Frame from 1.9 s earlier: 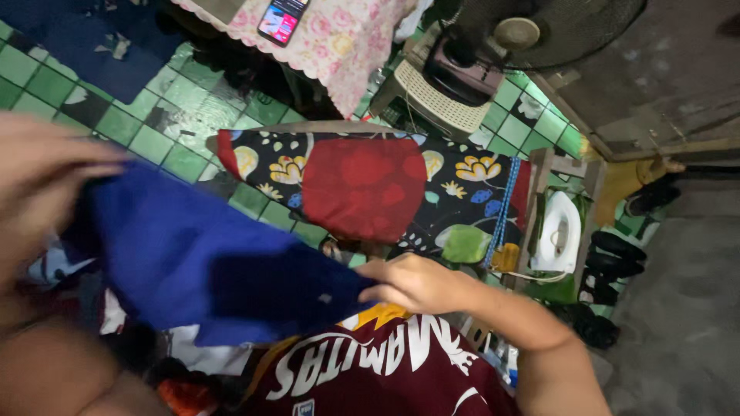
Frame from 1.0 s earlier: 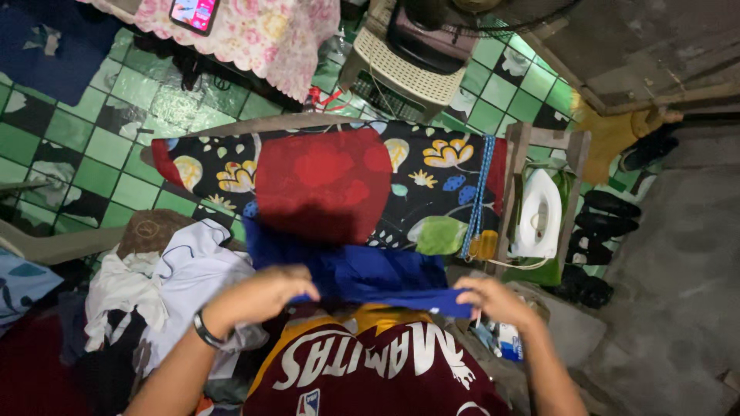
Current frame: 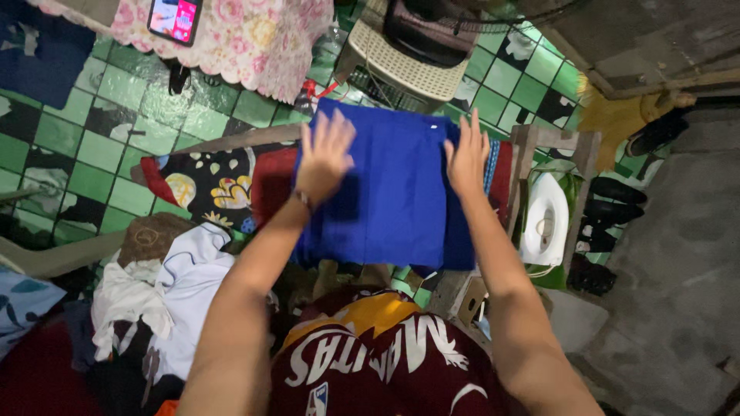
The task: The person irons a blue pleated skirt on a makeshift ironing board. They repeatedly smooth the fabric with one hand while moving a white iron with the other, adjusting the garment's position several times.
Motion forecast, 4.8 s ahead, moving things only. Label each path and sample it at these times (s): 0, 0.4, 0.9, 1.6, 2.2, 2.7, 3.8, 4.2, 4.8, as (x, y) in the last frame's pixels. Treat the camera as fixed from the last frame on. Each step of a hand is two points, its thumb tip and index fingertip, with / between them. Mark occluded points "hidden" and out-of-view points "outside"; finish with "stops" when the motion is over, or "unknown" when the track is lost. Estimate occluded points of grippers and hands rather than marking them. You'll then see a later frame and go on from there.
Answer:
white clothes iron: (545, 222) (545, 222) (508, 232) (373, 168) (360, 219) (402, 233) (431, 164) (430, 251) (426, 187)
left hand: (350, 162)/(352, 130) (354, 244)/(370, 220) (324, 240)/(322, 208) (311, 226)/(310, 202) (311, 232)/(310, 199) (326, 222)/(319, 195) (387, 213)/(391, 182) (386, 213)/(390, 183) (340, 238)/(331, 209)
right hand: (444, 146)/(463, 120) (549, 228)/(567, 222) (516, 236)/(520, 234) (376, 160)/(393, 157) (358, 221)/(375, 214) (405, 236)/(419, 233) (434, 157)/(452, 160) (431, 258)/(445, 250) (426, 185)/(444, 181)

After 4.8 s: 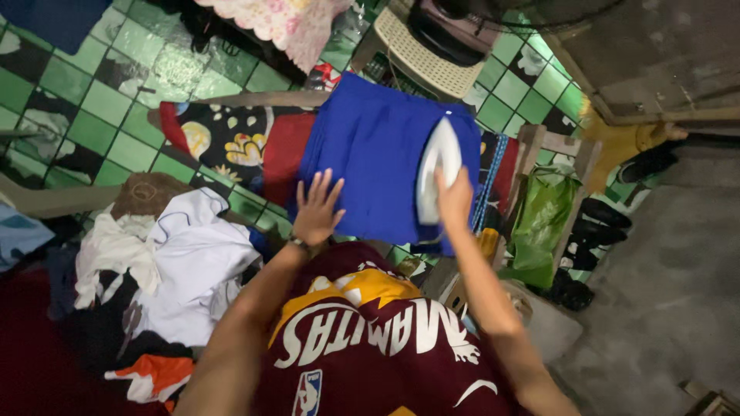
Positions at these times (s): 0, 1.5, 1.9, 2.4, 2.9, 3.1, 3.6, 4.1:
white clothes iron: (438, 171) (341, 171) (372, 220) (405, 154) (494, 253) (540, 249) (541, 223) (541, 223)
left hand: (345, 211)/(341, 180) (303, 204)/(300, 185) (299, 201)/(299, 185) (346, 182)/(352, 155) (398, 201)/(406, 170) (397, 203)/(406, 174) (379, 179)/(376, 147) (337, 111)/(348, 97)
right hand: (437, 171)/(453, 171) (334, 169)/(355, 168) (368, 225)/(385, 219) (405, 146)/(422, 148) (497, 254)/(504, 258) (541, 244)/(547, 253) (543, 199)/(566, 197) (455, 127)/(465, 125)

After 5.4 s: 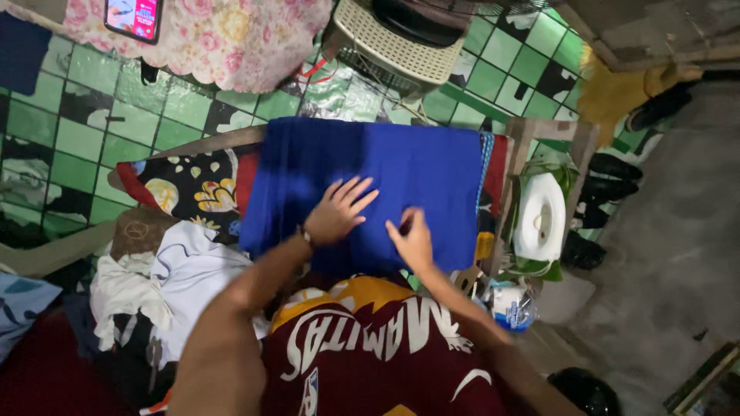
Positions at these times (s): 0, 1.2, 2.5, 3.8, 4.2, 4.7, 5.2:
white clothes iron: (540, 218) (540, 218) (397, 211) (375, 185) (349, 258) (329, 201) (300, 220)
left hand: (363, 221)/(375, 194) (347, 253)/(351, 239) (362, 269)/(382, 261) (287, 252)/(288, 236) (285, 248)/(282, 245) (278, 249)/(275, 243) (268, 259)/(269, 251)
right hand: (388, 223)/(404, 219) (435, 250)/(441, 246) (394, 212)/(415, 201) (371, 191)/(390, 170) (339, 274)/(346, 250) (326, 200)/(341, 197) (290, 220)/(310, 215)

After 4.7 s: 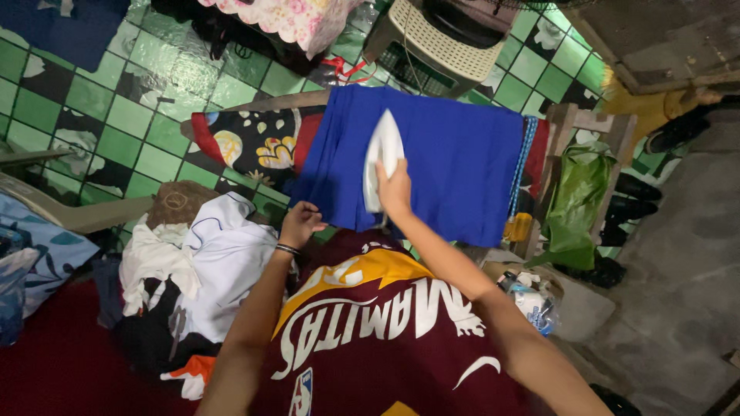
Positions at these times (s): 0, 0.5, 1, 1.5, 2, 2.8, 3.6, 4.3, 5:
white clothes iron: (383, 162) (351, 179) (333, 178) (327, 189) (375, 196) (352, 202) (414, 185) (444, 216) (464, 230)
left hand: (320, 214)/(318, 208) (311, 221)/(312, 214) (287, 229)/(289, 222) (268, 221)/(269, 213) (293, 189)/(292, 178) (286, 179)/(286, 172) (373, 189)/(376, 159) (392, 191)/(389, 159) (422, 209)/(429, 176)
right hand: (378, 162)/(391, 164) (341, 179)/(358, 179) (322, 181)/(339, 183) (314, 197)/(332, 186) (369, 196)/(379, 199) (344, 208)/(360, 197) (411, 181)/(422, 181) (439, 218)/(452, 217) (460, 235)/(473, 228)

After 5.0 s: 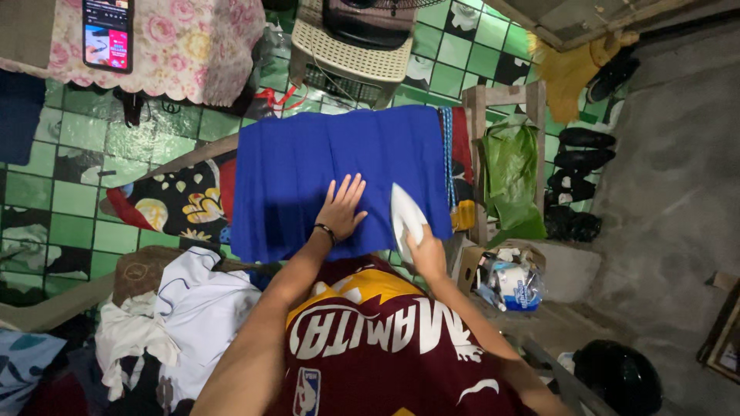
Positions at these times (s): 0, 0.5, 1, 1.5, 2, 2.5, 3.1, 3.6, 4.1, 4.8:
blue pleated skirt: (341, 181) (341, 181) (341, 181) (341, 181) (341, 181) (341, 181) (341, 181) (341, 181) (341, 181) (327, 194)
white clothes iron: (408, 225) (423, 167) (424, 162) (398, 176) (400, 213) (371, 208) (358, 200) (494, 223) (507, 174) (501, 179)
left hand: (366, 215)/(362, 182) (382, 208)/(377, 174) (378, 217)/(377, 184) (352, 242)/(351, 220) (343, 233)/(350, 225) (346, 250)/(350, 250) (315, 226)/(320, 223) (381, 203)/(381, 170) (380, 206)/(380, 173) (355, 213)/(361, 197)
right hand: (407, 230)/(421, 220) (421, 163)/(435, 160) (420, 163)/(437, 162) (397, 173)/(413, 172) (397, 214)/(411, 206) (367, 208)/(387, 201) (354, 205)/(372, 193) (491, 218)/(501, 221) (507, 165)/(517, 171) (384, 101)/(405, 94)

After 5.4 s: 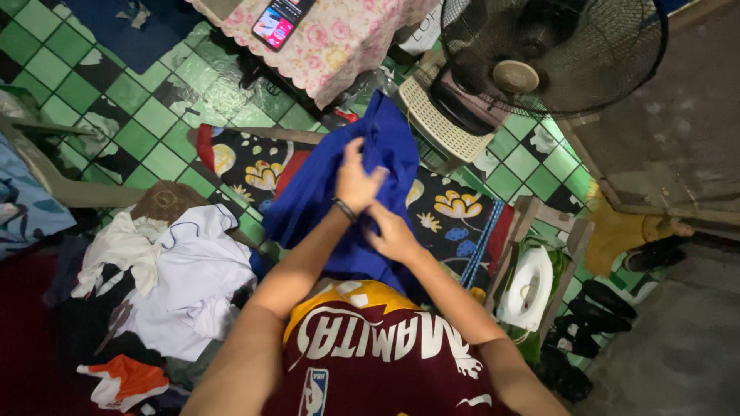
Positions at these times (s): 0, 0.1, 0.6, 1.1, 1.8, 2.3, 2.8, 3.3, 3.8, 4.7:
blue pleated skirt: (347, 191) (344, 196) (255, 235) (42, 371) outside (155, 278) (306, 278) (384, 266) (411, 213) (394, 220)
left hand: (384, 169)/(362, 139) (356, 164)/(345, 141) (199, 237)/(181, 220) outside outside (61, 344)/(64, 329) (248, 295)/(278, 292) (314, 205)/(354, 205) (377, 162)/(392, 146) (374, 264)/(382, 259)
right hand: (369, 232)/(366, 210) (358, 230)/(355, 210) (280, 222)/(232, 193) (104, 356)/outside (171, 234)/(185, 229) (253, 298)/(250, 290) (379, 328)/(372, 315) (482, 264)/(480, 254) (496, 201)/(499, 195) (404, 275)/(413, 274)

